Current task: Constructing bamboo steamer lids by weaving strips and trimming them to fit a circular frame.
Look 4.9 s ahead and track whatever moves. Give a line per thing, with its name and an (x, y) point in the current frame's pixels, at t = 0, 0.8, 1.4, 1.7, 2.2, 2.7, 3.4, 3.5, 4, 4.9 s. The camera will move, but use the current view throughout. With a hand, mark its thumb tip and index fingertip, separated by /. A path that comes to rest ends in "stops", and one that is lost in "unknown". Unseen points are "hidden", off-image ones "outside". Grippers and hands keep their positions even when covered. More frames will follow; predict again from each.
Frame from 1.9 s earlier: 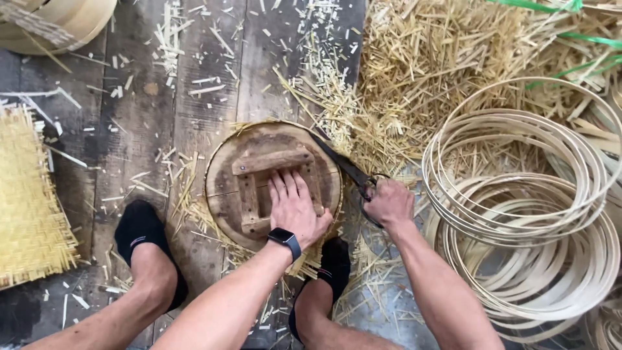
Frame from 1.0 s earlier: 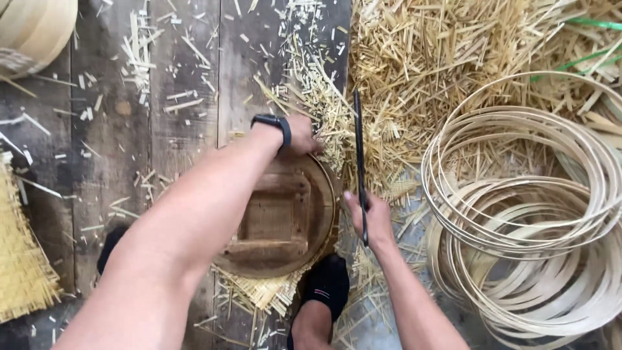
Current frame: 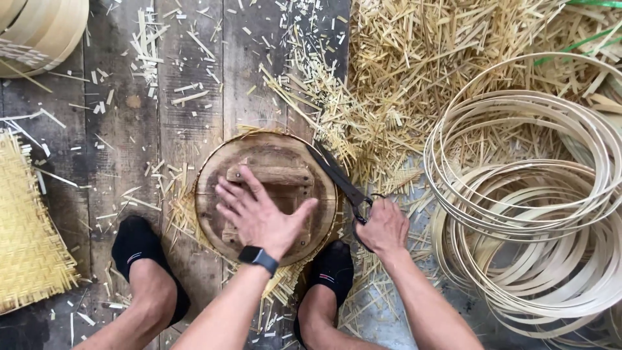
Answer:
black metal scissors: (348, 189) (362, 176) (360, 176) (361, 172) (357, 174) (357, 171) (342, 164) (330, 156) (332, 156) (339, 156)
left hand: (309, 199)/(238, 167) (301, 230)/(277, 152) (319, 200)/(275, 155) (309, 217)/(287, 161) (302, 229)/(281, 178) (318, 208)/(275, 166) (305, 238)/(288, 180) (303, 239)/(287, 181) (283, 252)/(293, 193) (260, 235)/(290, 213)
right hand: (360, 212)/(378, 216) (379, 189)/(392, 199) (377, 191)/(391, 198) (380, 191)/(390, 197) (380, 190)/(391, 199) (378, 185)/(390, 189) (369, 182)/(380, 178) (366, 178)/(373, 174) (360, 175)/(373, 173) (361, 180)/(375, 163)

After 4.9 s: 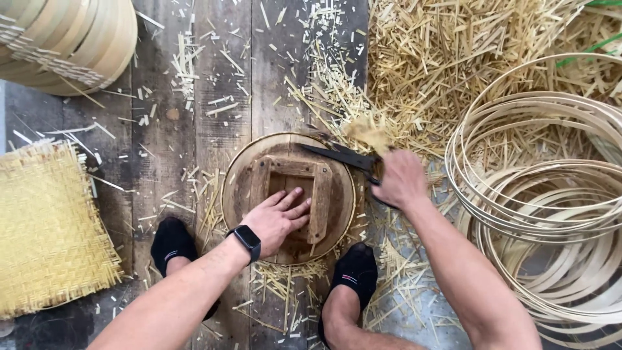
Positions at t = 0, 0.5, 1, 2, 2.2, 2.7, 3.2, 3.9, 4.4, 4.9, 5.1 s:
black metal scissors: (354, 159) (404, 161) (402, 160) (402, 160) (402, 160) (402, 160) (409, 162) (388, 169) (353, 157) (399, 146) (389, 147)
round wooden mold with square handle: (289, 198) (287, 202) (287, 202) (290, 192) (286, 188) (290, 184) (300, 187) (294, 183) (283, 198) (287, 205) (289, 208)
round woven bamboo lid with rim: (289, 198) (287, 202) (287, 202) (290, 192) (286, 188) (290, 184) (300, 187) (294, 183) (283, 198) (287, 205) (288, 208)
left hand: (278, 234)/(307, 214) (289, 203)/(287, 207) (327, 145)/(319, 143) (227, 192)/(224, 194) (226, 195)/(226, 200) (249, 231)/(245, 232) (236, 153)/(237, 160) (284, 169)/(296, 133) (297, 187)/(275, 125) (308, 168)/(277, 121) (297, 136)/(292, 141)
right hand: (376, 183)/(389, 166) (398, 187)/(424, 185) (349, 198)/(352, 199) (344, 219)/(350, 216) (342, 219)/(346, 221) (339, 224)/(341, 224) (401, 204)/(423, 192) (386, 189)/(410, 192) (379, 175)/(395, 171) (393, 180)/(423, 174) (375, 194)/(392, 181)

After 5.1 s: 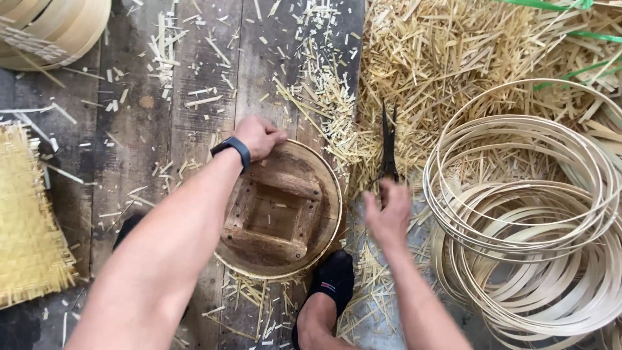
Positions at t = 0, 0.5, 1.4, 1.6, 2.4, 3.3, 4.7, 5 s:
round wooden mold with square handle: (275, 208) (276, 199) (384, 197) (360, 204) (256, 188) hidden (200, 180) hidden
round woven bamboo lid with rim: (275, 208) (275, 200) (222, 32) outside outside hidden hidden hidden
square woven bamboo mat: (23, 216) (23, 216) (23, 216) (23, 216) outside (261, 188) (265, 181) (252, 183)
left hand: (289, 135)/(282, 139) (240, 126)/(240, 129) (204, 122)/(211, 125) (263, 139)/(272, 144) (61, 198)/(25, 202) (240, 241)/(250, 245) (213, 207)/(213, 201) (186, 182)/(178, 174)
right hand: (363, 199)/(380, 187) (257, 249)/(266, 228) (383, 246)/(390, 215) (391, 236)/(385, 212) (324, 214)/(316, 222) (363, 196)/(342, 188) (264, 215)/(261, 184) (293, 196)/(310, 170)

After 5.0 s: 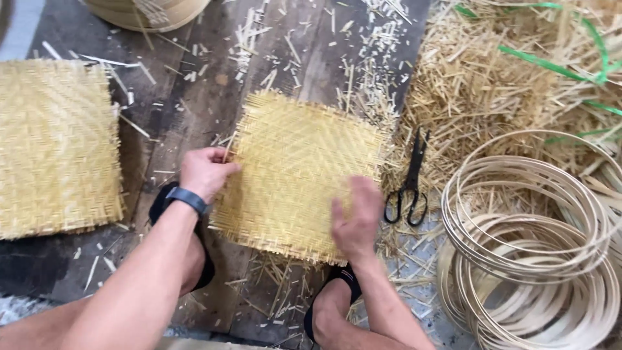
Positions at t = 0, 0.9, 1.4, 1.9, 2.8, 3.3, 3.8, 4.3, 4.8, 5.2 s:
square woven bamboo mat: (299, 179) (313, 183) (315, 179) (315, 179) (315, 179) (315, 179) (315, 179) (334, 172) (322, 183) (323, 185)
thin bamboo hoop: hidden (568, 211) (369, 171) (333, 163) (318, 178) (318, 183) (314, 178) (334, 172) (323, 183) (323, 185)
left hand: (239, 166)/(233, 157) (250, 161)/(225, 138) (267, 93)/(298, 115) (246, 121)/(263, 131) (252, 168)/(249, 159) (252, 174)/(250, 161) (256, 163)/(249, 156) (357, 112)/(355, 117) (354, 120)/(344, 126) (345, 115)/(336, 118)
right hand: (337, 197)/(356, 177) (508, 247)/(507, 239) (452, 269)/(439, 250) (418, 184)/(419, 168) (383, 186)/(389, 180) (383, 190)/(386, 186) (376, 185)/(380, 182) (282, 237)/(303, 197) (376, 137)/(369, 155) (375, 139)/(367, 160)

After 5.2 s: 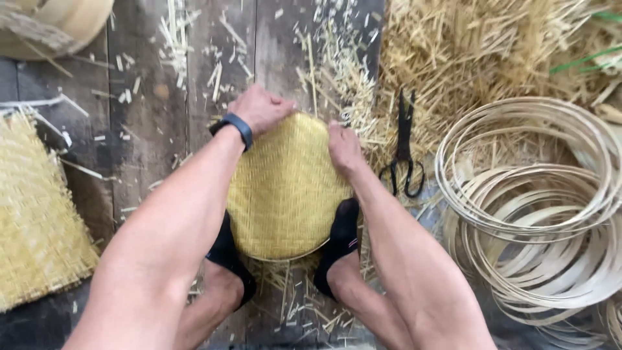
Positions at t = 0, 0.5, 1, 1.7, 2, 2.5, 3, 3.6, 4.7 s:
black metal scissors: (403, 148) (403, 148) (403, 148) (403, 148) (403, 148) (403, 148) (398, 150) (364, 163) (365, 154)
round wooden mold with square handle: hidden hidden (282, 189) (292, 190) (288, 193) (286, 180) (288, 177) (288, 185) (295, 187)
square woven bamboo mat: (290, 187) (276, 185) (282, 181) (292, 192) (288, 193) (288, 180) (290, 176) (288, 185) (294, 188)
thin bamboo hoop: (290, 187) (276, 186) (282, 185) (292, 192) (288, 193) (286, 180) (288, 177) (288, 185) (295, 187)
left hand: (291, 104)/(283, 108) (228, 115)/(229, 131) (185, 133)/(202, 154) (231, 171)/(206, 160) (272, 202)/(232, 165) (265, 176)/(244, 126) (280, 153)/(231, 102) (323, 213)/(326, 165) (343, 211)/(312, 168)
right hand: (334, 119)/(332, 144) (306, 113)/(306, 117) (369, 136)/(356, 155) (353, 167)/(366, 163) (303, 177)/(320, 139) (404, 197)/(410, 179) (390, 189)/(413, 173) (372, 187)/(398, 183) (387, 173)/(404, 172)

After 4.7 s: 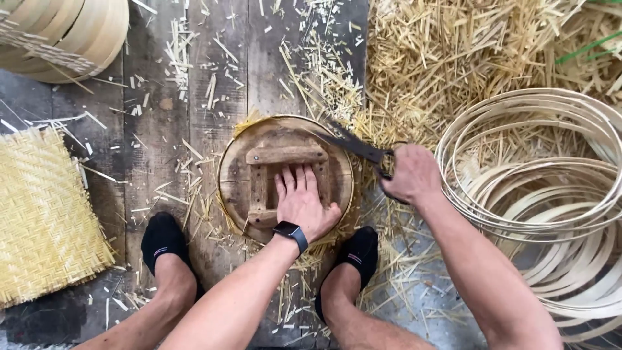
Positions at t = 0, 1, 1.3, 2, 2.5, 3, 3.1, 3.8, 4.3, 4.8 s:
black metal scissors: (362, 150) (351, 150) (344, 150) (350, 158) (346, 150) (341, 149) (344, 150) (359, 158) (345, 156) (375, 162)
round wooden mold with square handle: (286, 181) (271, 181) (278, 188) (276, 190) (278, 190) (273, 188) (271, 189) (274, 191) stops
square woven bamboo mat: (286, 182) (271, 181) (278, 188) (276, 190) (278, 190) (273, 188) (271, 189) (274, 191) stops
thin bamboo hoop: (286, 181) (271, 181) (278, 188) (276, 190) (278, 190) (273, 188) (271, 189) (274, 191) stops
left hand: (333, 204)/(303, 162) (314, 171)/(258, 142) (324, 181)/(272, 145) (309, 221)/(295, 170) (319, 195)/(282, 163) (312, 206)/(285, 168) (310, 207)/(285, 169) (320, 180)/(259, 150) (323, 201)/(276, 151) (324, 213)/(291, 155)
right hand: (384, 168)/(400, 166) (381, 167)/(393, 176) (367, 169)/(386, 164) (379, 173)/(389, 177) (373, 163)/(386, 165) (366, 171)/(384, 166) (370, 164)/(386, 168) (389, 172)/(396, 180) (371, 184)/(384, 173) (381, 181)/(401, 182)

